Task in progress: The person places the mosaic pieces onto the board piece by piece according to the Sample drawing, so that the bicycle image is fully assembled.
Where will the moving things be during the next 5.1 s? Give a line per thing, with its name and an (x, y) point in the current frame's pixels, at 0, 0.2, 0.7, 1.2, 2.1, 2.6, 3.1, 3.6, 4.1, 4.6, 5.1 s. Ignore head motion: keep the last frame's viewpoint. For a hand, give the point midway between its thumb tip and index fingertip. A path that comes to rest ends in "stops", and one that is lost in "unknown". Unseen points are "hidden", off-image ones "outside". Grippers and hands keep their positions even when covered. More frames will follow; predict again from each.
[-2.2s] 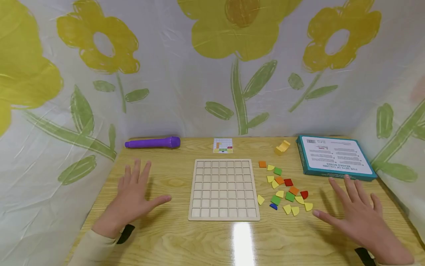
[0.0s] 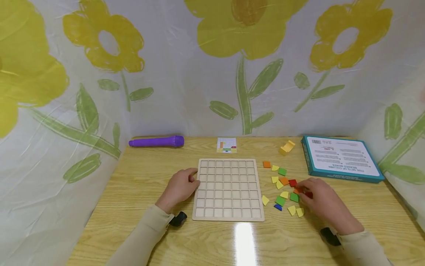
orange square tile: (297, 191) (297, 191) (297, 190) (257, 176) (209, 177) stops
right hand: (291, 191) (291, 191) (291, 191) (250, 176) (203, 176) (204, 176) (204, 176) (204, 176) (204, 176) (230, 173) (275, 179)

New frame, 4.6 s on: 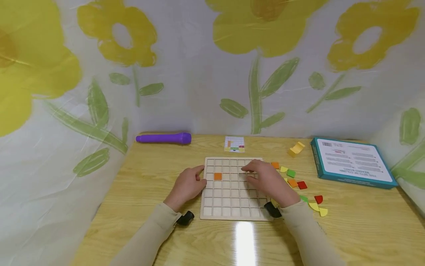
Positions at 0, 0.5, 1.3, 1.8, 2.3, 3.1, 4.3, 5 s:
orange square tile: (293, 183) (293, 183) (292, 183) (293, 183) (287, 183) (221, 181) (218, 183) (218, 183)
right hand: (238, 173) (285, 181) (285, 183) (285, 184) (279, 182) (216, 181) (212, 182) (222, 174)

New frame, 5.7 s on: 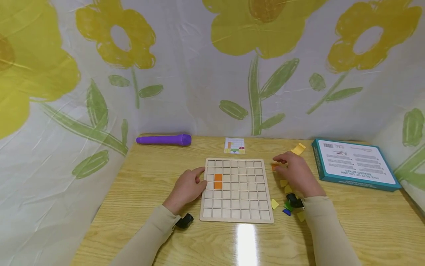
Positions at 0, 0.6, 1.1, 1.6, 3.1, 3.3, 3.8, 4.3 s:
orange square tile: (275, 167) (275, 167) (275, 167) (271, 167) (217, 193) stops
right hand: (268, 163) (267, 166) (268, 167) (264, 167) (212, 191) stops

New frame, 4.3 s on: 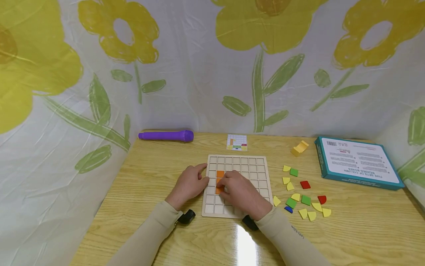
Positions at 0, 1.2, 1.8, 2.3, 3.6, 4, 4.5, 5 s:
right hand: (214, 189) (214, 191) (253, 190) (298, 204) (292, 197) (289, 196) (288, 197) (286, 195)

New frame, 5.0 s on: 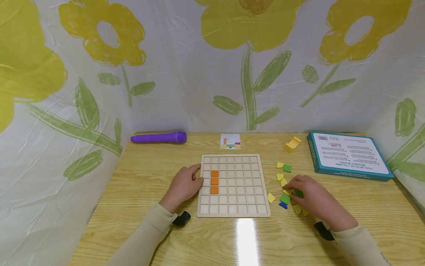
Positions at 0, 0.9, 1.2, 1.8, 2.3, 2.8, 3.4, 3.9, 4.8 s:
yellow quarter-circle tile: (288, 191) (252, 177) (230, 174) (221, 173) stops
right hand: (280, 192) (247, 179) (225, 175) (217, 175) (217, 174) (216, 174) (252, 179) (276, 182) (277, 183)

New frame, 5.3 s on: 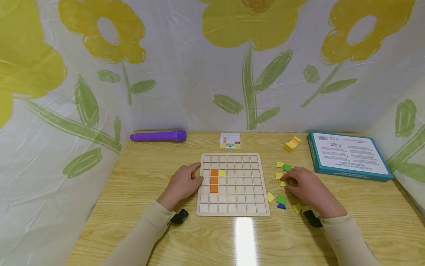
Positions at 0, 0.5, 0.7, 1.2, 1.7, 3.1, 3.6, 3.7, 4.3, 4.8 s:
yellow quarter-circle tile: (283, 183) (256, 182) (230, 186) (206, 196) stops
right hand: (276, 183) (250, 183) (226, 186) (202, 196) (201, 197) (237, 198) (284, 206) (287, 207) (285, 206) (276, 199)

